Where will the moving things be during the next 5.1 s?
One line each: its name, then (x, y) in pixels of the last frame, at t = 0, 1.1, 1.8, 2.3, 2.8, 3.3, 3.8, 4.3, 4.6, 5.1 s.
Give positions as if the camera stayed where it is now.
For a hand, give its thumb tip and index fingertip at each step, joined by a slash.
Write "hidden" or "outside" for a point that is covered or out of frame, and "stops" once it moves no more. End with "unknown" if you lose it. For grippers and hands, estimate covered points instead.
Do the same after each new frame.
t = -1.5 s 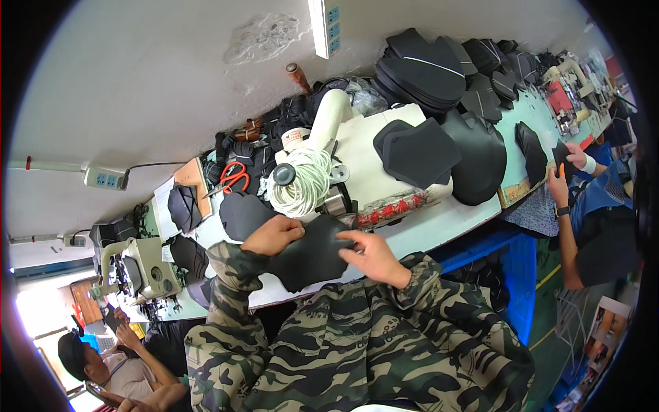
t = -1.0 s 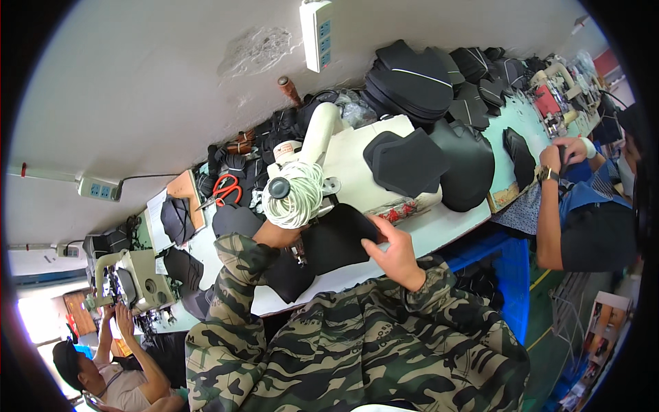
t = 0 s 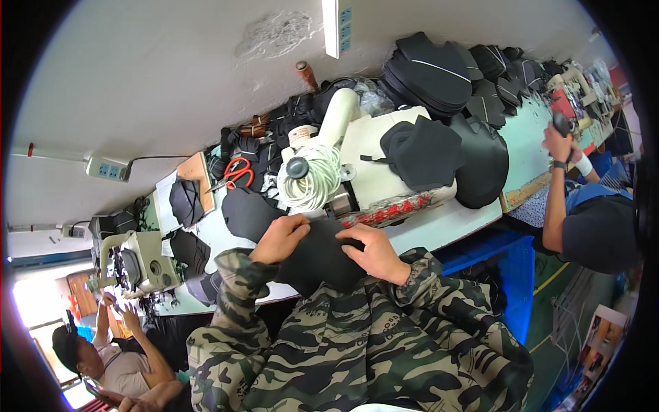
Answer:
black leather panel: (319, 257) (319, 257) (309, 254) (361, 223) (423, 154) stops
black leather panel: hidden hidden hidden (300, 267) (300, 267) (300, 264) (323, 258) (343, 241) (349, 246) (328, 251)
left hand: (307, 229)/(306, 226) (307, 217)/(304, 219) (303, 227)/(302, 226) (310, 212)/(313, 201) (281, 256)/(276, 249) (281, 245)/(281, 242) (313, 230)/(310, 235) (323, 210)/(321, 192) (315, 226)/(315, 232) (319, 208)/(316, 204)
right hand: (346, 250)/(341, 237) (341, 250)/(335, 236) (341, 255)/(339, 238) (385, 214)/(384, 196) (410, 197)/(414, 181) (379, 223)/(381, 212) (349, 247)/(343, 236) (357, 230)/(352, 219) (361, 240)/(355, 225) (348, 246)/(343, 233)

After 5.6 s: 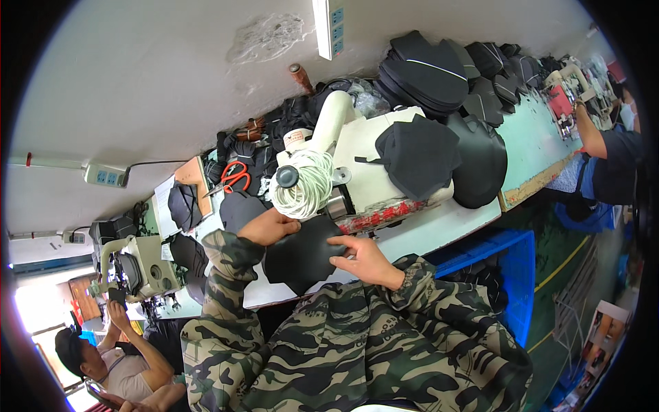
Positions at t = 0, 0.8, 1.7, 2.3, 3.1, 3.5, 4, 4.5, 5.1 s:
black leather panel: (304, 254) (436, 125) (423, 153) (423, 153) (423, 153) (423, 153) hidden hidden hidden
black leather panel: hidden (300, 265) (327, 252) (345, 247) (328, 250) (312, 250) (427, 153) stops
black leather panel: hidden hidden (299, 275) (299, 275) hidden hidden (298, 267) (315, 275) (322, 251)
left hand: (298, 228)/(300, 223) (286, 254)/(278, 243) (309, 218)/(309, 216) (309, 229)/(312, 238) (316, 230)/(311, 234) (312, 216)/(319, 196) (279, 249)/(272, 242) (305, 264)/(303, 262) (322, 214)/(320, 198)
right hand: (335, 260)/(332, 241) (447, 166)/(441, 150) (342, 243)/(337, 230) (358, 244)/(351, 228) (350, 251)/(348, 234) (347, 255)/(348, 229) (436, 188)/(433, 167) (345, 274)/(337, 268) (348, 245)/(344, 231)

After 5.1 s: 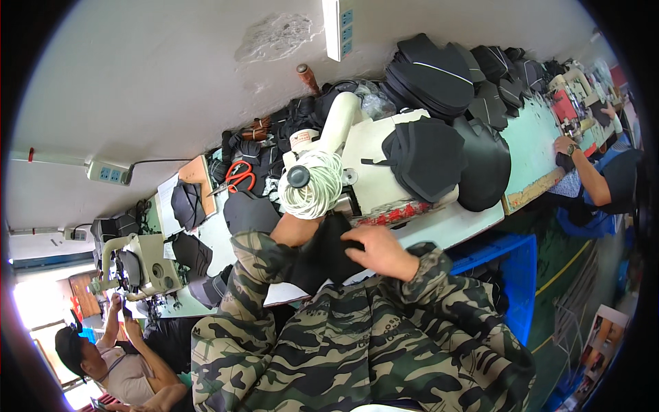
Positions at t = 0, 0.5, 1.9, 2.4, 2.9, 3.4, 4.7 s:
black leather panel: (325, 252) (340, 258) (376, 212) (427, 158) stops
black leather panel: hidden hidden (302, 269) (310, 280) (324, 253) (346, 253) (331, 241)
left hand: (326, 215)/(324, 200) (314, 235)/(315, 244) (287, 224)/(280, 221) (306, 273)/(306, 268) (315, 216)/(315, 202) (315, 233)/(316, 244) (319, 216)/(323, 189)
right hand: (351, 247)/(348, 233) (350, 251)/(343, 236) (408, 203)/(403, 186) (369, 265)/(362, 258) (345, 250)/(338, 233) (356, 249)/(349, 232) (359, 249)/(365, 221)

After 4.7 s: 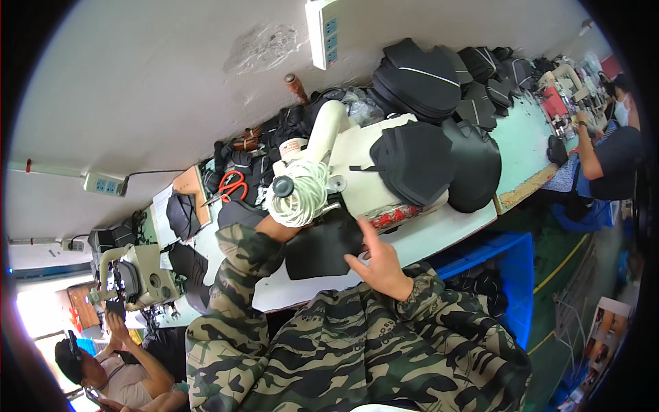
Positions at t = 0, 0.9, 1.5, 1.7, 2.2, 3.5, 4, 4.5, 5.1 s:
stack of black leather panels: (412, 164) (421, 161) (396, 186) (399, 176) (413, 158) hidden (390, 181) (382, 164) (389, 165)
stack of black leather panels: (240, 215) (240, 215) (240, 215) (240, 215) (252, 234) (245, 268) (242, 282) (276, 276) (280, 278)
left hand: (311, 223)/(314, 196) (411, 175)/(385, 153) (384, 185)/(376, 171) (376, 199)/(360, 183) (263, 252)/(248, 252) (216, 270)/(230, 253) (241, 277)/(238, 268) (281, 278)/(266, 261) (265, 268)/(252, 256)
right hand: (351, 254)/(356, 227) (440, 162)/(436, 157) (413, 191)/(404, 164) (412, 164)/(406, 146) (437, 146)/(448, 150) (256, 263)/(252, 254) (247, 279)/(243, 256) (381, 204)/(376, 187) (446, 228)/(441, 227)

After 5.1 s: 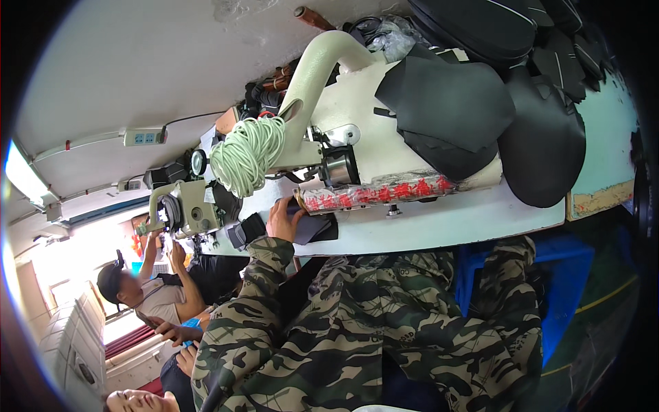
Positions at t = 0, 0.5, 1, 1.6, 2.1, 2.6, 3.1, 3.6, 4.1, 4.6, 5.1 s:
black leather panel: (309, 220) (319, 254) (336, 199) (340, 220) (366, 220) (325, 215) (467, 111) stops
black leather panel: hidden hidden (289, 229) hidden hidden hidden (313, 218) (305, 252) (288, 232) (334, 207) (334, 231)
left hand: (301, 213)/(290, 198) (312, 224)/(308, 223) (328, 171)/(335, 153) (315, 191)/(317, 197) (337, 190)/(338, 200) (321, 174)/(320, 174) (304, 204)/(298, 195) (307, 236)/(305, 229) (304, 193)/(304, 197) (328, 174)/(335, 152) (318, 200)/(319, 207)
right hand: (514, 202)/(509, 199) (376, 244)/(372, 237) (370, 179)/(374, 153) (362, 221)/(363, 202) (381, 225)/(378, 211) (336, 244)/(338, 218) (456, 153)/(453, 128) (328, 233)/(338, 219) (399, 242)/(397, 231) (369, 182)/(368, 154) (363, 216)/(364, 204)

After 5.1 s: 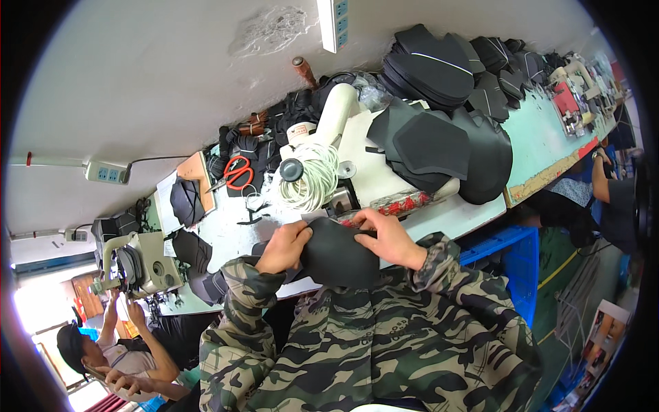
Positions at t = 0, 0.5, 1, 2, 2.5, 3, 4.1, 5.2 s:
black leather panel: (339, 253) (351, 239) (306, 252) (432, 147) (432, 147) (432, 147) (432, 147) hidden
black leather panel: (296, 264) (296, 264) (302, 269) (313, 279) (302, 242) (361, 225) (312, 252) (433, 146)
left hand: (312, 233)/(310, 240) (321, 208)/(318, 213) (307, 211)/(305, 207) (302, 264)/(297, 262) (310, 215)/(316, 201) (309, 212)/(312, 200) (306, 215)/(305, 214) (284, 252)/(279, 252)
right hand: (357, 238)/(355, 228) (369, 233)/(363, 222) (332, 268)/(328, 244) (344, 213)/(350, 207) (357, 229)/(360, 220) (362, 216)/(362, 205) (333, 273)/(327, 251) (355, 260)/(358, 255)

